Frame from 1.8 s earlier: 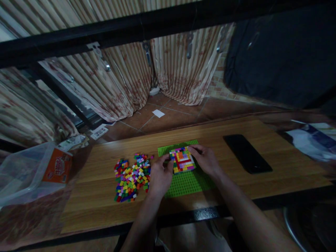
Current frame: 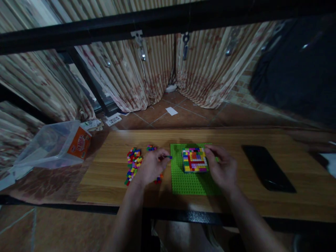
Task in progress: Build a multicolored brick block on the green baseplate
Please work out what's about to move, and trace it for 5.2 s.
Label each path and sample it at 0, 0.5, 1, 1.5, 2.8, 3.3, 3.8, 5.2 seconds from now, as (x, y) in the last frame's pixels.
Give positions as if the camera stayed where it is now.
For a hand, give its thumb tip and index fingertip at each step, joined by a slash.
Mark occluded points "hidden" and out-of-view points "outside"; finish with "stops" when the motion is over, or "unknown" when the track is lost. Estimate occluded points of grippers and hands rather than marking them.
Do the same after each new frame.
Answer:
small dark green brick: (170, 157) (189, 158) hidden hidden hidden hidden hidden hidden
left hand: (168, 159)/(171, 160) (187, 160)/(192, 158) (187, 159)/(190, 158) (185, 158)/(187, 157) (184, 159)/(188, 159) (185, 159)/(189, 158) (190, 158)/(196, 157) (196, 156)/(199, 146)
right hand: (207, 151)/(203, 149) (192, 160)/(185, 155) (203, 154)/(197, 148) (206, 153)/(203, 150) (203, 155)/(203, 154) (203, 153)/(203, 153) (207, 150)/(206, 150) (202, 153)/(202, 149)

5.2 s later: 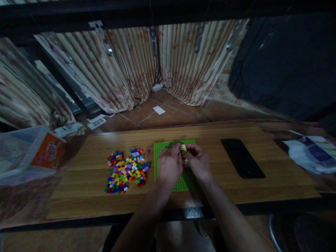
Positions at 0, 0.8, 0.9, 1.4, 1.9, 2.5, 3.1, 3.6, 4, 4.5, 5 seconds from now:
left hand: (178, 154)/(181, 144) (179, 155)/(182, 145) (180, 156)/(182, 146) (146, 166)/(151, 164) (150, 159)/(155, 162) (175, 155)/(175, 151) (175, 155)/(175, 151) (175, 159)/(179, 154) stops
right hand: (183, 151)/(184, 147) (184, 151)/(184, 147) (183, 151)/(184, 147) (183, 151)/(184, 148) (185, 148)/(186, 146) (177, 158)/(171, 153) (177, 156)/(172, 153) (180, 153)/(177, 150) (181, 153)/(179, 149) stops

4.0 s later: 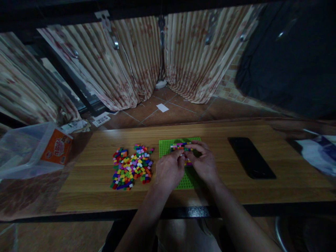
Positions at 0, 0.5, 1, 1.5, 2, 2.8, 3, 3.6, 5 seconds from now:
left hand: (182, 157)/(185, 152) (183, 158)/(185, 152) (183, 157)/(185, 154) (159, 150)/(161, 144) (133, 152)/(142, 145) (175, 154)/(178, 151) (179, 153)/(181, 152) (184, 156)/(181, 151) (184, 152)/(184, 156)
right hand: (186, 151)/(185, 147) (187, 150)/(185, 146) (187, 150)/(185, 146) (188, 149)/(188, 146) (189, 149)/(188, 147) (184, 152)/(180, 147) (184, 153)/(178, 149) (183, 152)/(182, 149) (183, 152)/(181, 149)

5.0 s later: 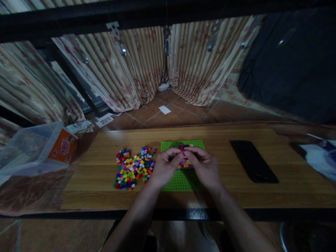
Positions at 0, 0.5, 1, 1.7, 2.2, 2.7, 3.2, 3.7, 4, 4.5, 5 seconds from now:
left hand: (186, 154)/(186, 157) (185, 155)/(185, 157) (175, 152)/(177, 155) (176, 153)/(177, 156) (176, 154)/(177, 157) (176, 154)/(178, 157) (176, 154)/(179, 156) (178, 154)/(183, 151) (174, 154)/(178, 151) (177, 156)/(184, 153) (178, 157)/(183, 153)
right hand: (185, 153)/(183, 151) (189, 152)/(186, 150) (189, 152)/(187, 152) (185, 151)/(186, 149) (185, 150)/(186, 149) (187, 151)/(185, 150) (186, 151)/(183, 148) (181, 153)/(177, 153) (186, 151)/(183, 151) (185, 152)/(181, 151) (187, 151)/(187, 143)

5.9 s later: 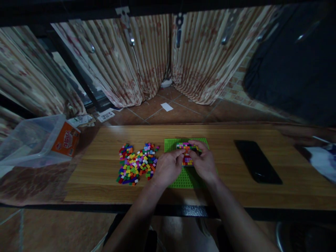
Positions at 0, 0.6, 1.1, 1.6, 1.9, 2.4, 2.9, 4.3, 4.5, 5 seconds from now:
small blue brick: hidden hidden hidden (179, 152) (181, 149) (183, 149) (172, 146) (175, 149) stops
left hand: (183, 155)/(188, 151) (167, 138)/(178, 142) (174, 142)/(178, 137) (173, 144)/(181, 138) (187, 154)/(187, 149) (184, 153)/(186, 152) (175, 149)/(175, 147) (178, 151)/(178, 152) stops
right hand: (190, 149)/(188, 143) (190, 150)/(187, 145) (179, 159)/(175, 153) (180, 157)/(176, 154) (185, 152)/(182, 149) (186, 151)/(183, 151) (195, 147)/(190, 145) (188, 149)/(185, 145) stops

